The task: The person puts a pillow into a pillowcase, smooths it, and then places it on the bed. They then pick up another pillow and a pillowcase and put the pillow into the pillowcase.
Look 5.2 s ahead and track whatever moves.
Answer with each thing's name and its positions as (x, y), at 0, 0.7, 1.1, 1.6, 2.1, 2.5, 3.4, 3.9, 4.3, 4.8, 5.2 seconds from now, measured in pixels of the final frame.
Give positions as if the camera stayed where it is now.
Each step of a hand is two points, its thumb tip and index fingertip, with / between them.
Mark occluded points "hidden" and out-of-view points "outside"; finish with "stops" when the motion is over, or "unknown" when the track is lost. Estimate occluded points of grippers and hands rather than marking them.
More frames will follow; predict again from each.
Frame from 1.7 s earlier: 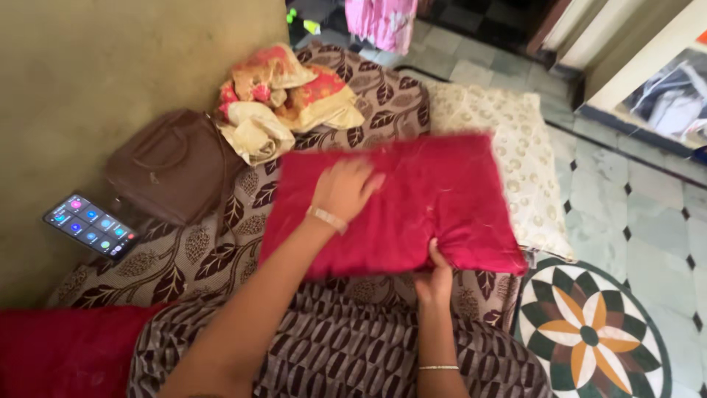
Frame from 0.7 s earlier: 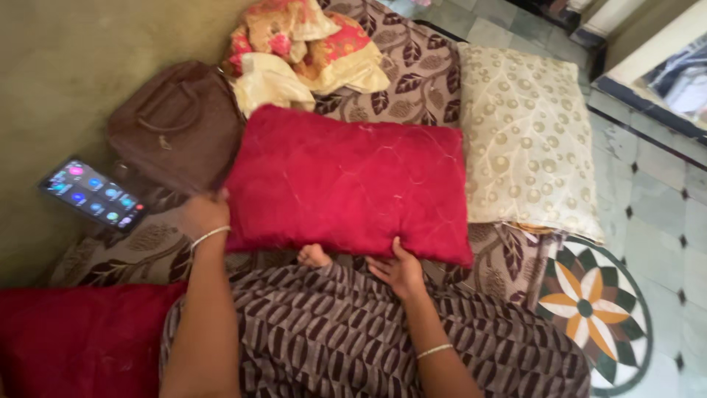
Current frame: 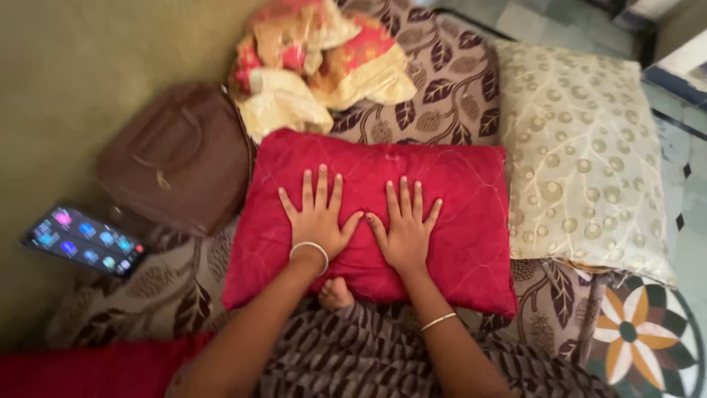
left hand: (360, 215)/(337, 176) (337, 181)/(307, 144) (341, 194)/(328, 163) (414, 320)/(430, 306) (424, 318)/(440, 320) outside (365, 282)/(365, 243) (349, 228)/(321, 186) (348, 237)/(318, 194) (330, 244)/(310, 215) (324, 235)/(309, 214)
right hand: (370, 215)/(391, 181) (433, 181)/(461, 154) (410, 217)/(434, 176) outside/(289, 391) outside (558, 301)/(599, 273) (356, 242)/(369, 214) (353, 221)/(369, 188) (412, 220)/(434, 194) (314, 136)/(306, 125) (336, 59)/(332, 53)

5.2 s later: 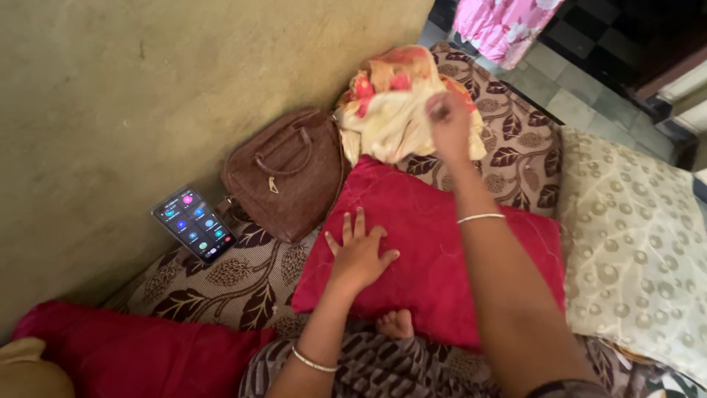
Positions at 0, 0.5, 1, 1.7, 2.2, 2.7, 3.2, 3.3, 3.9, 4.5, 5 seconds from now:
cream and red floral pillowcase: (395, 116) (494, 227) (481, 253) (490, 284) (494, 285) (478, 299) (502, 306) (503, 310) (479, 293) (500, 327) (519, 328)
left hand: (396, 255)/(381, 234) (438, 246)/(417, 220) (428, 232)/(426, 235) (411, 254)/(397, 229) (434, 270)/(433, 260) (434, 364)/(421, 339) (431, 320)/(420, 289) (450, 343)/(453, 311) (402, 290)/(399, 280) (458, 346)/(455, 315) (416, 320)/(430, 305)
right hand: (431, 110)/(431, 106) (676, 328)/(665, 317) (564, 366)/(551, 355) (479, 312)/(487, 298) (576, 264)/(577, 264) (489, 328)/(487, 316) (473, 340)/(472, 320) (468, 343)/(468, 323) (518, 354)/(528, 337) (553, 372)/(564, 344) (627, 335)/(605, 317)

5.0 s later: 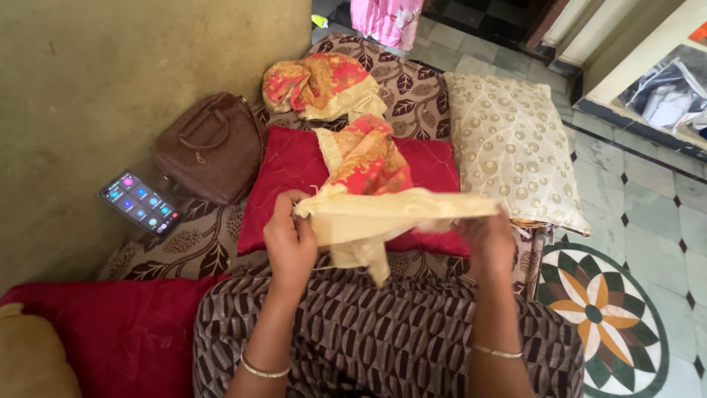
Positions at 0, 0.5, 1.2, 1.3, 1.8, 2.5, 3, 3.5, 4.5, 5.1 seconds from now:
red quilted pillow: (315, 179) (315, 179) (315, 179) (315, 179) (315, 179) (315, 179) (325, 185) (336, 171) (385, 326) (385, 326)
cream and red floral pillowcase: (376, 197) (396, 197) (384, 202) (384, 200) (380, 198) (394, 204) (408, 200) (432, 184) (430, 210) (409, 217)
left hand: (302, 213)/(308, 197) (321, 223)/(324, 214) (311, 215)/(311, 214) (311, 219)/(314, 218) (343, 248)/(320, 209) (378, 183)/(380, 169) (269, 196)/(238, 212) (235, 168)/(250, 165) (344, 187)/(352, 174) (303, 157)/(317, 162)
right hand: (490, 204)/(479, 199) (511, 185)/(496, 169) (480, 237)/(476, 237) (469, 243)/(466, 243) (446, 273)/(449, 265) (405, 249)/(433, 207) (477, 188)/(460, 185) (517, 155)/(491, 148) (494, 200)/(498, 162) (515, 177)/(507, 170)

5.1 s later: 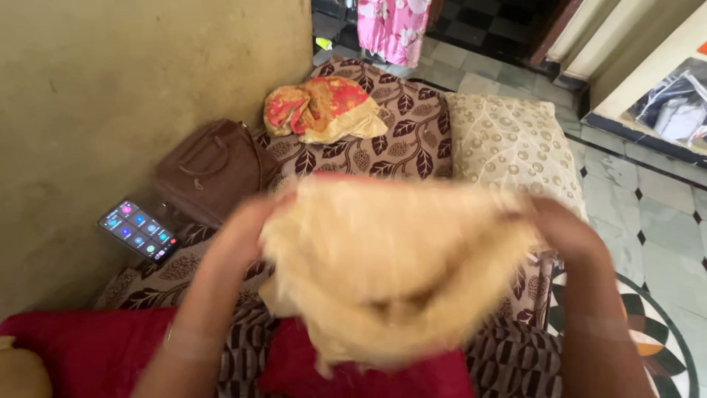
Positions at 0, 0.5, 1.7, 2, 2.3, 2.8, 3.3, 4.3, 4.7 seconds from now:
red quilted pillow: (370, 379) (370, 379) (454, 372) (425, 361) stops
cream and red floral pillowcase: (392, 265) (406, 126) (350, 191) (348, 184) (353, 164) (352, 160) (351, 167) (353, 232) (367, 239)
left hand: (290, 194)/(306, 198) (315, 127)/(307, 125) (415, 397)/(417, 390) (353, 282)/(347, 289) (325, 218)/(314, 214) (327, 220)/(308, 199) (289, 194)/(298, 194) (277, 255)/(293, 253) (290, 231)/(302, 221)
right hand: (512, 212)/(505, 202) (521, 137)/(515, 136) (520, 342)/(538, 347) (445, 251)/(450, 241) (442, 229)/(441, 211) (435, 223)/(437, 216) (439, 206)/(438, 202) (438, 244)/(435, 250) (449, 245)/(442, 237)

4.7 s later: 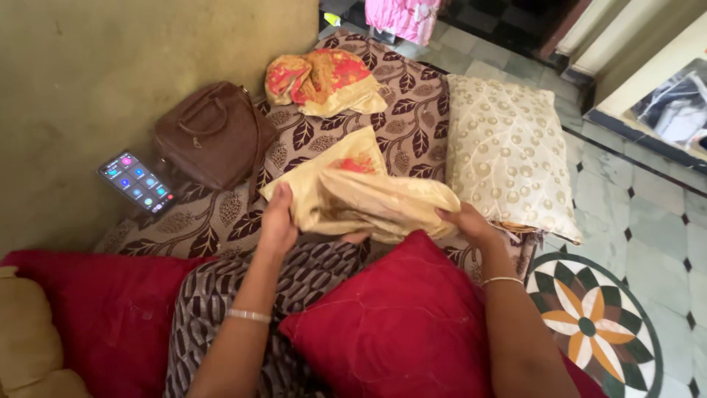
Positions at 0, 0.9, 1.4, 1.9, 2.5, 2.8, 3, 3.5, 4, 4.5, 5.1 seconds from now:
red quilted pillow: (409, 329) (409, 329) (442, 345) (444, 282) (454, 313) (468, 305) (482, 305) (393, 294) (387, 281) (363, 274) (360, 260)
cream and red floral pillowcase: (356, 193) (329, 224) (322, 256) (396, 166) (342, 230) (348, 228) (357, 231) (332, 203) (345, 191) (300, 170) (302, 158)
left hand: (284, 187)/(297, 180) (260, 267)/(273, 261) (307, 358)/(296, 317) (330, 207)/(329, 187) (370, 271)/(362, 254) (394, 257)/(391, 234) (433, 291)/(443, 278) (326, 256)/(321, 245) (361, 186)/(329, 168) (369, 120)/(362, 115) (349, 154)/(335, 150)
right hand: (438, 214)/(432, 208) (429, 222)/(423, 219) (447, 254)/(440, 235) (468, 181)/(484, 160) (422, 219)/(434, 210) (360, 291)/(384, 277) (372, 244)/(388, 233) (367, 247)/(363, 239) (406, 213)/(413, 201) (367, 223)/(392, 199) (361, 224)/(381, 197)

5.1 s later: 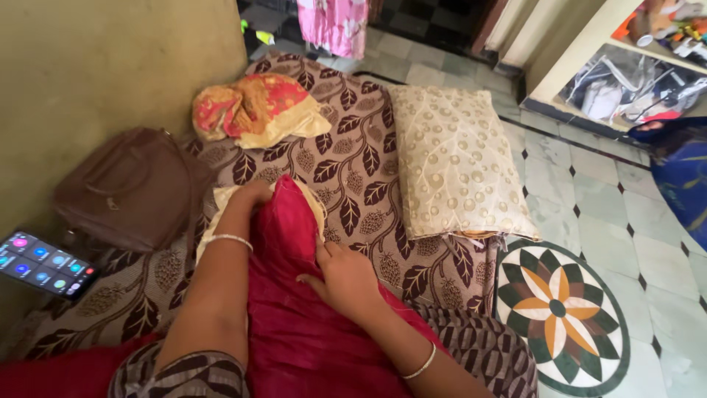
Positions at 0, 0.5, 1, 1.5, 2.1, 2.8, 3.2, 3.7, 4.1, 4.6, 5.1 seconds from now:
red quilted pillow: (315, 304) (328, 356) (319, 390) (344, 393) outside (326, 345) (397, 290) (442, 276) (361, 304) (290, 323) (320, 317)
cream and red floral pillowcase: (232, 205) (279, 242) (291, 301) (259, 315) (314, 299) (347, 250) (340, 183) (344, 161) (312, 187) (270, 220) (267, 229)
left hand: (289, 190)/(274, 186) (357, 243)/(359, 238) outside (363, 270)/(313, 238) (425, 354)/(421, 352) (276, 274)/(283, 263) (345, 242)/(338, 227) (361, 225)/(360, 234) (322, 267)/(308, 260) (198, 292)/(220, 280) (229, 316)/(242, 302)
right hand: (299, 281)/(319, 244) (331, 257)/(343, 255) (335, 285)/(336, 275) (348, 280)/(348, 262) (348, 313)/(344, 289) (378, 346)/(384, 322) (394, 333)/(434, 285) (508, 282)/(518, 278) (376, 344)/(393, 320) (235, 262)/(261, 239) (263, 246)/(269, 239)

